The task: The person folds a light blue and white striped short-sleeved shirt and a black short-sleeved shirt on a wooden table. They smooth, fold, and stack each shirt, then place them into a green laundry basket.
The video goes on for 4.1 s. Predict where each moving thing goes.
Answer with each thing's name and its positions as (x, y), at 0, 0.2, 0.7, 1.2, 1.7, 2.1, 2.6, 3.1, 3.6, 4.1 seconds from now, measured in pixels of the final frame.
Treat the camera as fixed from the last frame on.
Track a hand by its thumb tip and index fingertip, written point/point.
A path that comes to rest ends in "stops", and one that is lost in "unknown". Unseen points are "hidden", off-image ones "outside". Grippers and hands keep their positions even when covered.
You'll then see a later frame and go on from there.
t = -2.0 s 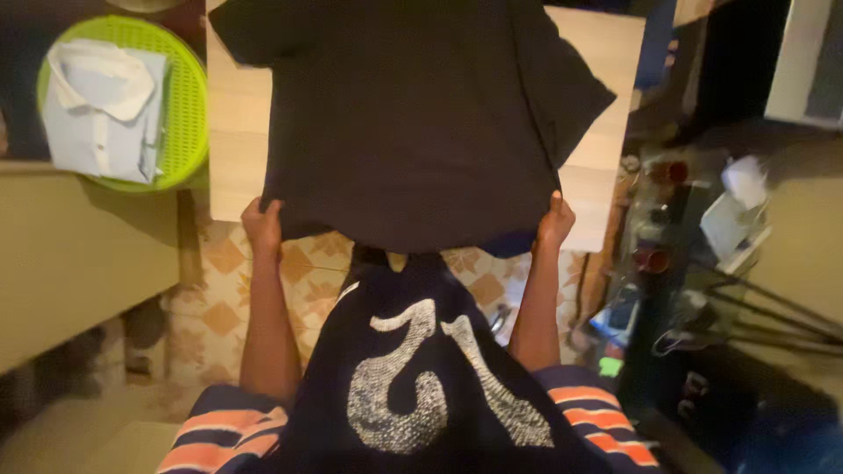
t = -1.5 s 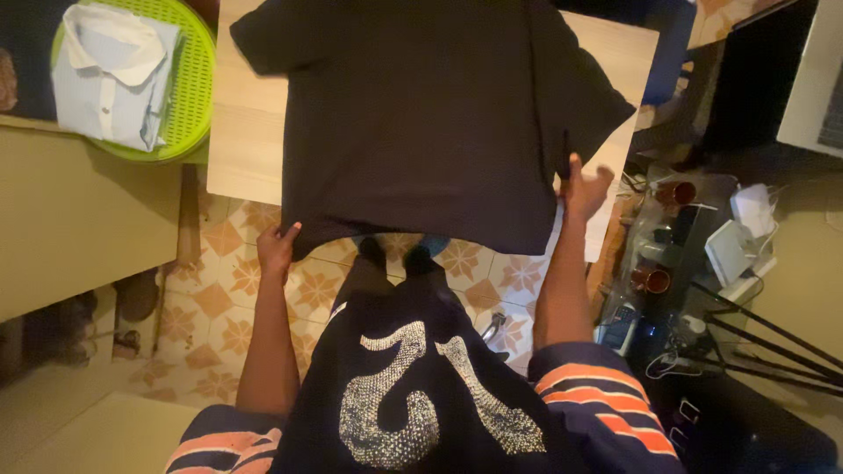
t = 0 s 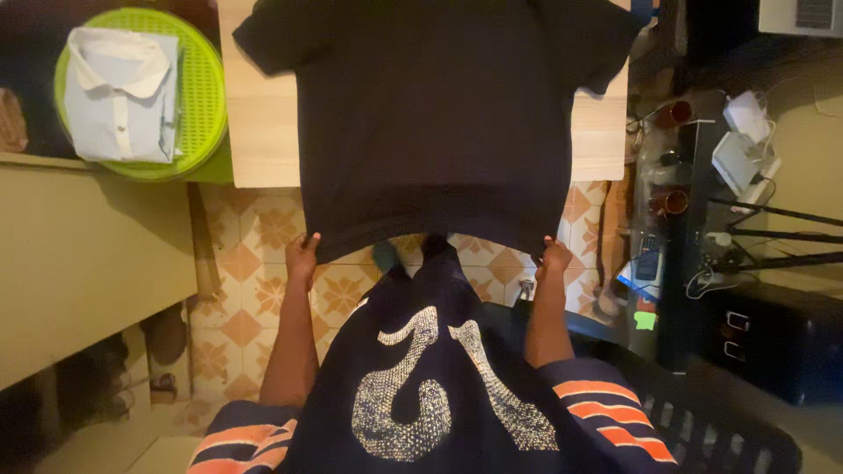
black short-sleeved shirt: (435, 112) (440, 114) (437, 91) (408, 90) (408, 67) (427, 40) (422, 30) (404, 66) (411, 68) (428, 66)
left hand: (318, 229)/(316, 227) (315, 230)/(312, 230) (337, 192)/(336, 191) (469, 161)/(470, 154) (505, 91)/(505, 86) outside outside (476, 60)/(475, 15) (344, 101)/(317, 85) (245, 49)/(226, 57)
right hand: (547, 226)/(546, 228) (550, 227)/(548, 231) (591, 183)/(587, 183) (575, 101)/(584, 113) (600, 83)/(607, 85) (604, 77)/(613, 73) (538, 115)/(542, 126) (516, 86)/(530, 94) (420, 130)/(427, 126) (334, 170)/(341, 157)

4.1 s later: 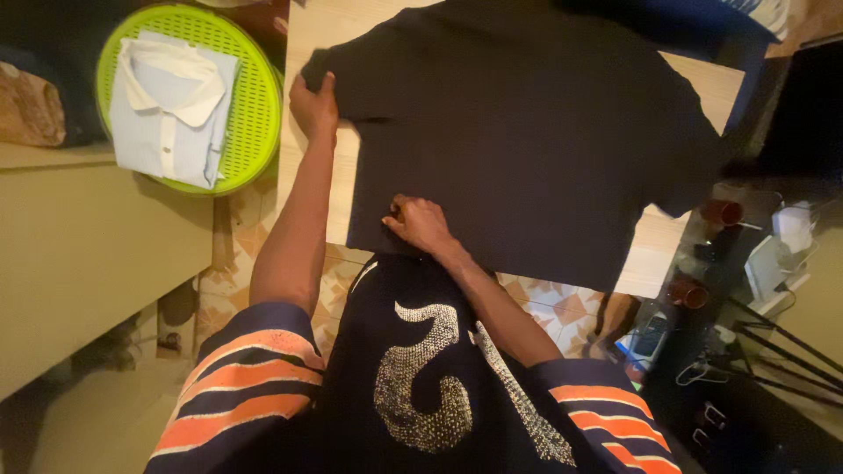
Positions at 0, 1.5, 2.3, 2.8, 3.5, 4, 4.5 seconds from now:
black short-sleeved shirt: (507, 138) (502, 147) (507, 124) (550, 140) (529, 143) (530, 142) (536, 156)
left hand: (332, 71)/(308, 72) (375, 196)/(364, 201) (389, 231)/(371, 231) (399, 253)/(384, 241) (409, 269)/(398, 264) (472, 294)/(463, 282) (477, 292)/(472, 282)
right hand: (386, 221)/(396, 208) (400, 184)/(399, 187) (350, 104)/(349, 90) (525, 108)/(522, 114) (530, 54)/(538, 40) (588, 96)/(594, 78) (571, 78)/(588, 57)

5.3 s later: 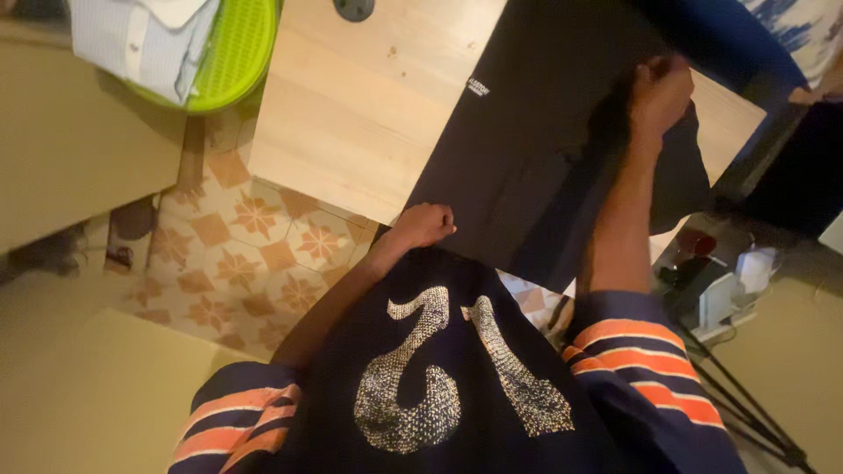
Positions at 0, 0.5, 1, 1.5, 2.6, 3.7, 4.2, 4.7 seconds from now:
black short-sleeved shirt: (553, 145) (513, 150) (514, 167) (510, 184) (522, 189) (514, 181) (512, 182) (521, 194)
left hand: (454, 229)/(447, 228) (467, 176)/(470, 162) (511, 136)/(514, 127) (539, 129)/(564, 93) (487, 86)/(489, 82) (520, 84)/(533, 57) (505, 97)/(507, 62) (476, 132)/(459, 112)
right hand: (641, 68)/(654, 69) (539, 152)/(555, 157) (514, 186)/(527, 190) (530, 228)/(537, 225) (451, 220)/(449, 215) (503, 197)/(520, 194) (507, 200)/(529, 196) (489, 235)/(500, 240)

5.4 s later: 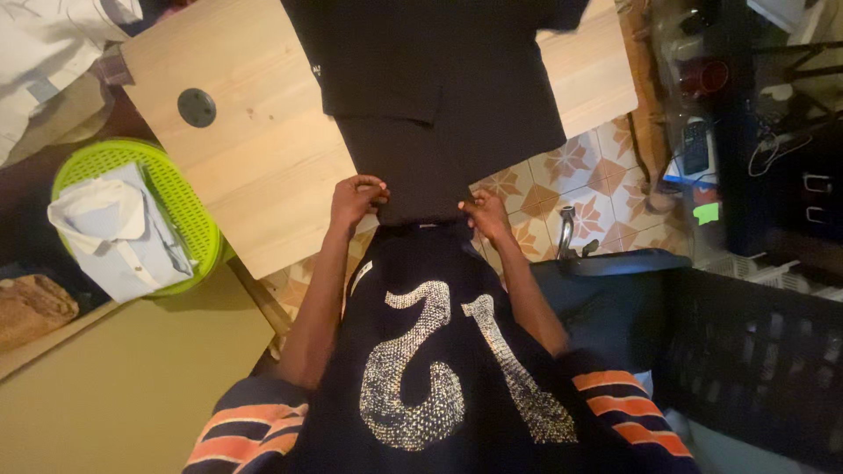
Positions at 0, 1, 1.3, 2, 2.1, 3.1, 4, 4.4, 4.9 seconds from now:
black short-sleeved shirt: (428, 86) (442, 38) (405, 25) outside outside (373, 71) (379, 47) (378, 46) (339, 47)
left hand: (381, 185)/(381, 184) (455, 145)/(453, 139) (476, 65)/(473, 56) outside outside (294, 30)/(307, 25) (429, 173)/(434, 163) (390, 108)/(412, 105) (302, 108)/(335, 78)
right hand: (459, 205)/(464, 204) (529, 113)/(533, 107) (524, 87)/(549, 60) (484, 141)/(499, 140) (472, 149)/(484, 151) (419, 204)/(421, 201) (457, 23)/(416, 21) (460, 33)/(405, 38) (388, 25)/(358, 49)

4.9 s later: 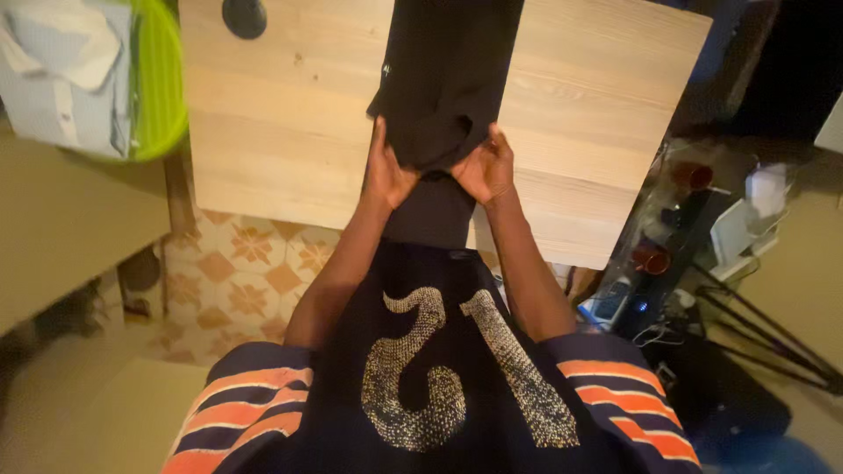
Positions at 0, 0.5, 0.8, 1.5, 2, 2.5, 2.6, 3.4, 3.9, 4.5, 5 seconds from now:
black short-sleeved shirt: (441, 99) (419, 82) (425, 79) (424, 83) (427, 81) (427, 90) (432, 89) (456, 84) (451, 74) (437, 89) (472, 116)
left hand: (376, 121)/(413, 111) (394, 132)/(396, 132) (395, 111)/(404, 111) (400, 123)/(393, 107) (364, 108)/(367, 105) (403, 171)/(384, 171) (410, 182)/(390, 175) (411, 167)/(404, 160) (381, 152)/(378, 154) (404, 26)/(382, 11) (445, 47)/(436, 42)
right hand: (495, 122)/(453, 110) (494, 26)/(498, 43) outside/(500, 2) outside (461, 87)/(466, 81) (454, 136)/(455, 145) (451, 152)/(447, 162) (444, 187)/(441, 189) (459, 191)/(471, 188) (438, 215)/(442, 206) (502, 256)/(509, 240)

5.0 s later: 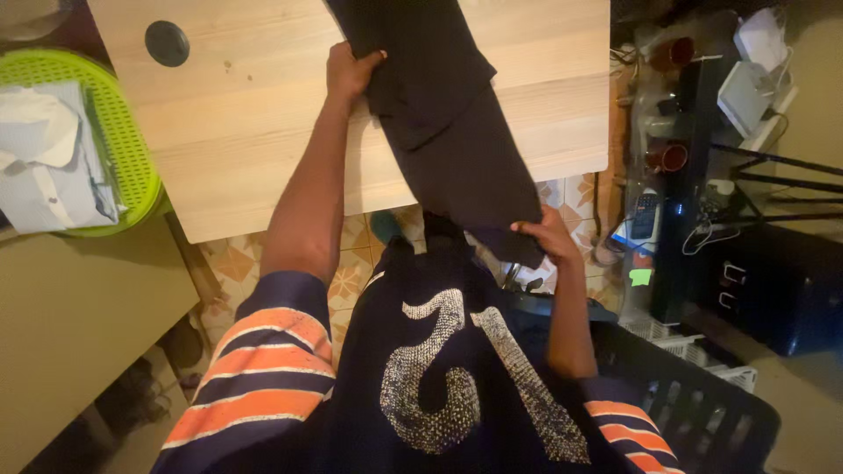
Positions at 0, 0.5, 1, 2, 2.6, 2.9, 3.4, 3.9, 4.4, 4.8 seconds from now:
black short-sleeved shirt: (435, 105) (366, 111) (374, 100) (380, 109) (389, 109) (382, 109) (362, 108) (307, 118) (337, 121) (342, 118)
left hand: (383, 49)/(372, 48) (320, 136)/(305, 134) (337, 147)/(326, 145) (466, 146)/(460, 122) (466, 157)/(476, 142) (488, 170)/(498, 135) (426, 110)/(416, 89) (316, 99)/(357, 94) (385, 110)/(362, 85) (401, 145)/(389, 99)
right hand: (515, 229)/(515, 210) (544, 129)/(540, 114) (555, 12)/outside (567, 112)/(570, 92) (586, 138)/(582, 128) (588, 113)/(604, 114) (543, 92)/(545, 80) (383, 148)/(392, 116) (391, 155)/(392, 142) (449, 122)/(457, 111)

